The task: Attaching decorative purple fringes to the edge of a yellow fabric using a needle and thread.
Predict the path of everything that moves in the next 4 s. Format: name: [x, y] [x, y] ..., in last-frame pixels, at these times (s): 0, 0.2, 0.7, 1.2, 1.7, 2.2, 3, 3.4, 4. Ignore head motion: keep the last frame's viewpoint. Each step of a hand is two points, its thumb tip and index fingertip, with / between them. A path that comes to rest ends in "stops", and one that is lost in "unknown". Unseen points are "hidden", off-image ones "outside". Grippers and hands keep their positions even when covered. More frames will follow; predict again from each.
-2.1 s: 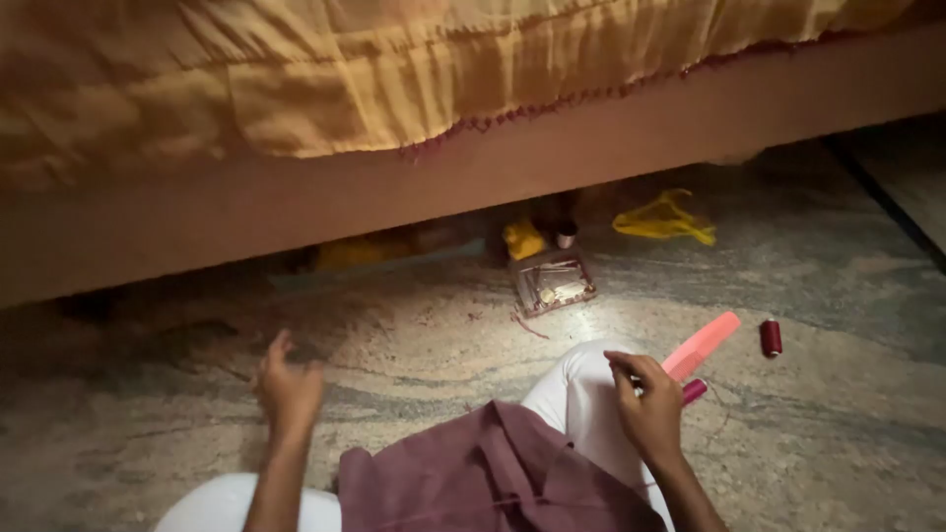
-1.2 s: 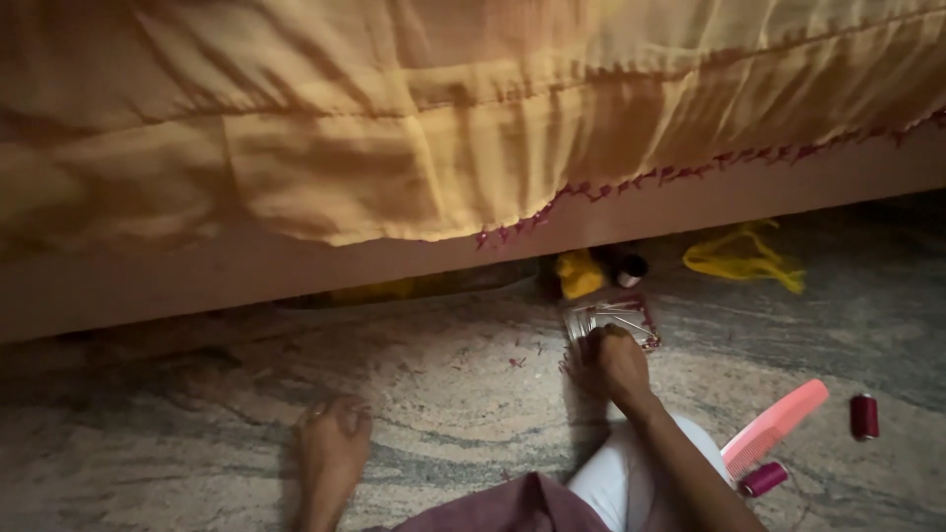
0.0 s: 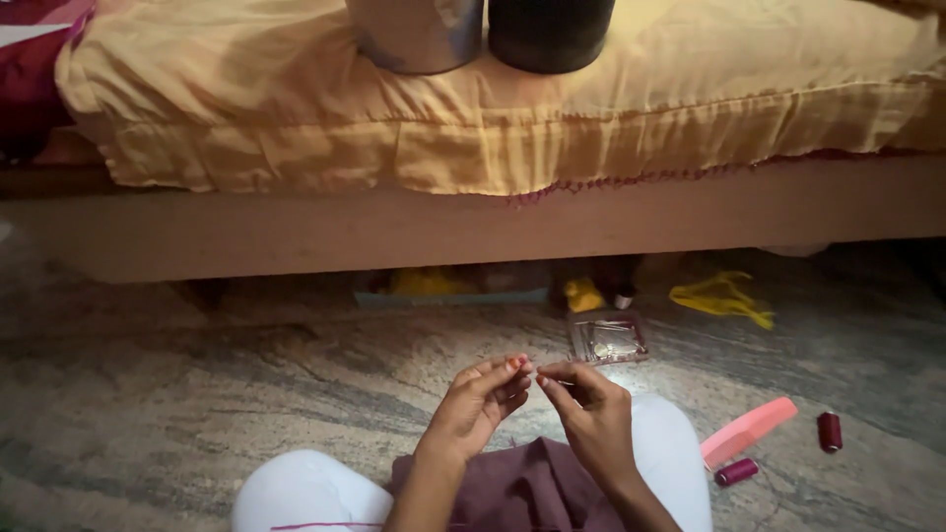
needle with purple thread: [532, 369] [529, 370] [526, 366] [527, 366] [526, 366] [526, 363] [508, 286] stops
left hand: [508, 366]/[520, 360] [509, 365]/[521, 360] [508, 358]/[515, 352] [512, 360]/[510, 353] [512, 359]/[507, 356] [523, 366]/[505, 338] [500, 236]/[493, 233] [500, 238]/[496, 249] [497, 237]/[493, 252]
right hand: [544, 380]/[541, 374] [542, 381]/[537, 372] [538, 379]/[537, 370] [539, 379]/[536, 371] [536, 377]/[534, 369] [533, 371]/[529, 352] [540, 276]/[540, 265] [523, 269]/[519, 259] [516, 255]/[514, 249]

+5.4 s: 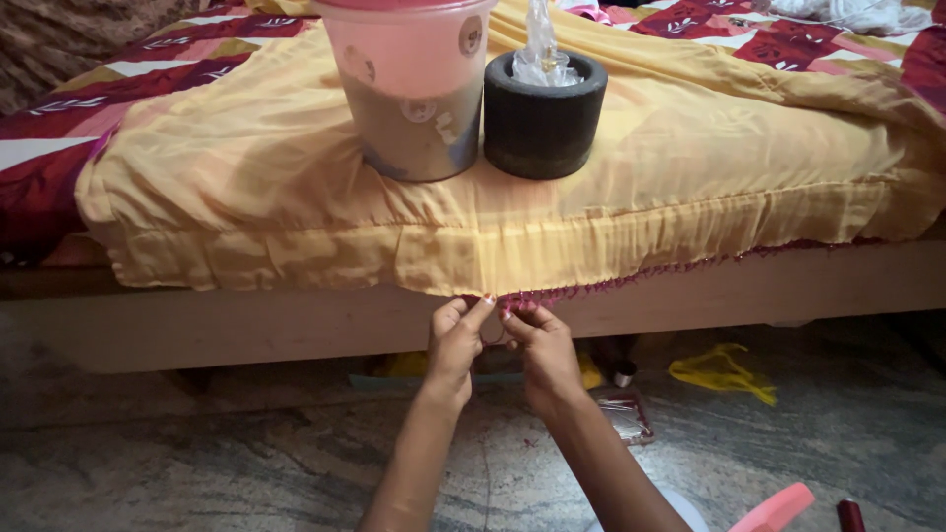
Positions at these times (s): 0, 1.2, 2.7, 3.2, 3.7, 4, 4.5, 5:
needle with purple thread: [494, 340] [490, 319] [561, 351] [558, 356] [544, 357] [504, 349] [499, 369] [496, 370]
left hand: [490, 295]/[491, 306] [485, 296]/[487, 304] [488, 307]/[496, 301] [486, 307]/[493, 303] [487, 317]/[490, 313] [496, 370]/[499, 366] [492, 413]/[488, 409] [489, 417]/[485, 414]
right hand: [506, 312]/[507, 309] [503, 308]/[506, 300] outside unknown

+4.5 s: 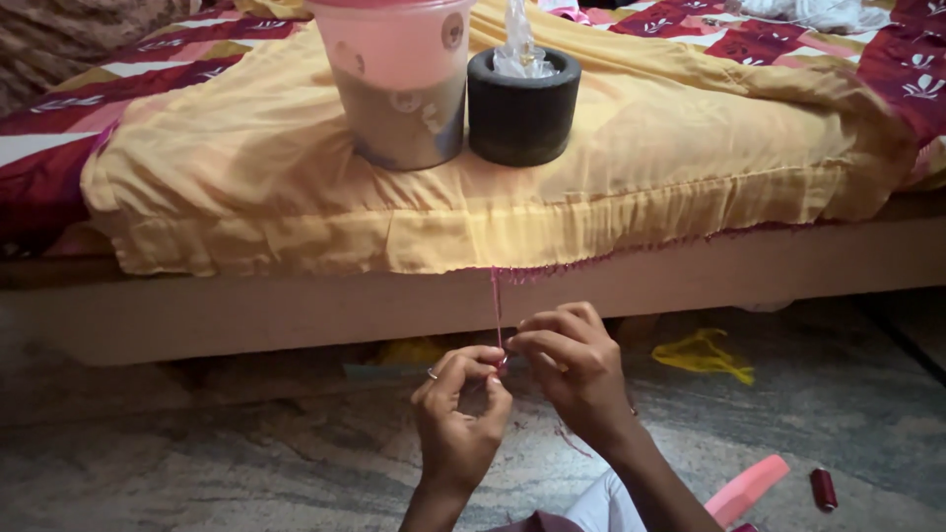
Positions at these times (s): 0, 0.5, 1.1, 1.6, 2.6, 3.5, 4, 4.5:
needle with purple thread: [500, 337] [497, 338] [498, 339] [516, 341] [490, 295] [492, 288] [487, 276] [495, 271]
left hand: [494, 378]/[491, 372] [491, 381]/[488, 378] [490, 376]/[491, 375] [504, 377]/[502, 378] [482, 296]/[489, 298] [484, 288]/[482, 294] [479, 266]/[487, 282] [488, 269]/[486, 270]
right hand: [527, 352]/[516, 340] [517, 361]/[510, 348] [698, 497]/[702, 502] [547, 384]/[530, 370] [519, 345]/[508, 329] [507, 292]/[509, 286] [502, 290]/[497, 285] [501, 273]/[505, 270]

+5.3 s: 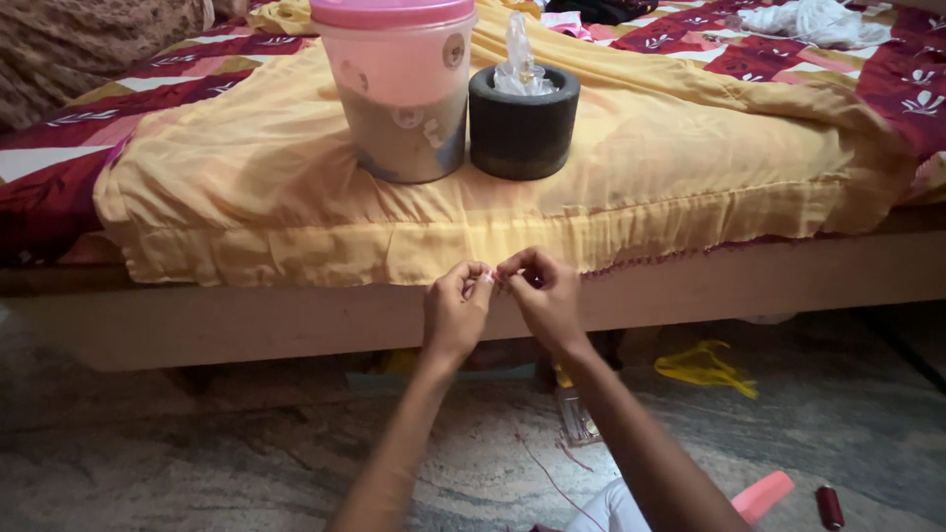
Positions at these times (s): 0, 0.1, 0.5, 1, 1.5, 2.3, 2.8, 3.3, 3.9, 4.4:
needle with purple thread: [495, 276] [492, 276] [493, 299] [475, 307] [481, 305] [489, 305] [480, 295] [494, 286] stops
left hand: [488, 273]/[490, 276] [485, 272]/[488, 277] [485, 294]/[479, 291] [467, 305]/[462, 310] [469, 306]/[467, 312] [476, 270]/[495, 303] [460, 272]/[475, 296] [482, 257]/[493, 292] [491, 286]/[492, 280] [489, 286]/[489, 278]
right hand: [506, 276]/[506, 268] [509, 280]/[502, 275] [501, 303]/[502, 297] [507, 304]/[497, 308] [506, 302]/[503, 304] [505, 320]/[497, 304] [494, 298]/[497, 291] [506, 293]/[503, 286] [509, 283]/[509, 280] [512, 289]/[515, 285]

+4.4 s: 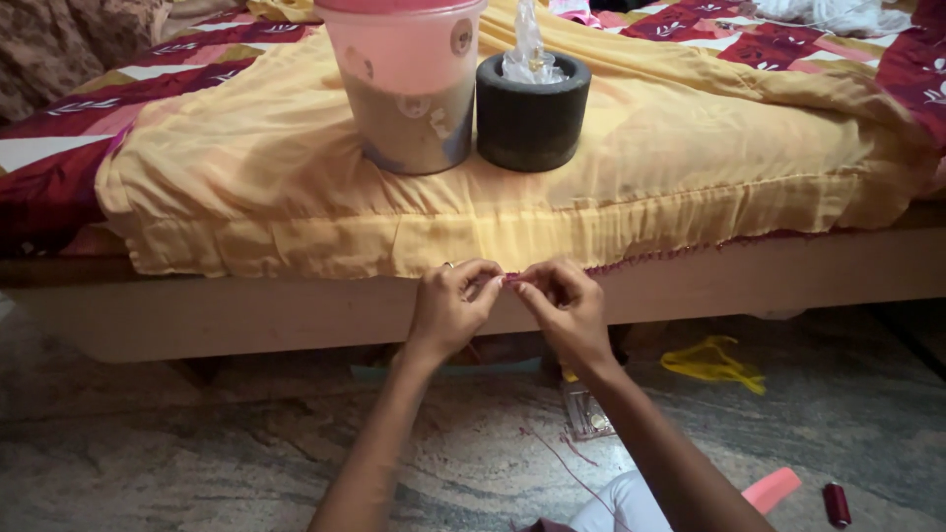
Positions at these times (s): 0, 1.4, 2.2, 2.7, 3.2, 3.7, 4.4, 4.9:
black-handled scissors: hidden hidden hidden hidden hidden [612, 360] [602, 355] [631, 484]
needle with purple thread: [510, 278] [493, 301] [507, 327] [551, 439] [609, 474] [592, 464] [616, 497] [604, 438]
left hand: [500, 280]/[499, 272] [486, 302]/[490, 298] [494, 277]/[495, 278] [496, 290]/[500, 288] [499, 292]/[502, 290] [497, 299]/[500, 297] [500, 302]/[501, 305] [496, 304]/[488, 298]
right hand: [523, 283]/[525, 278] [517, 281]/[509, 285] [533, 407]/[534, 399] unknown

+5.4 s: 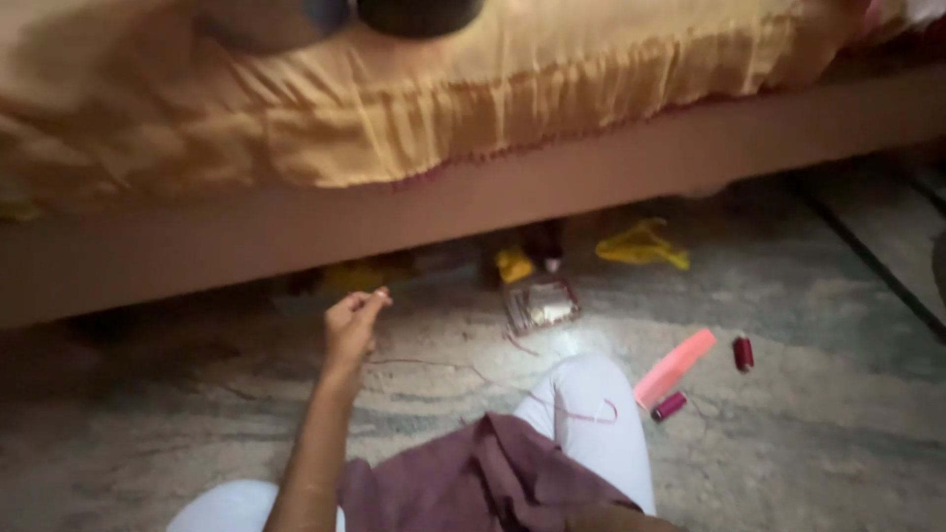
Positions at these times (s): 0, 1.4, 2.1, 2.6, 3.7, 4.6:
needle with purple thread: [451, 365] hidden [415, 417] [432, 353] [443, 336] [440, 332]
left hand: [382, 293]/[386, 307] [379, 454]/[369, 450] [414, 431]/[408, 424] [422, 359]/[440, 362] [424, 336]/[441, 322] [428, 333]/[438, 324]

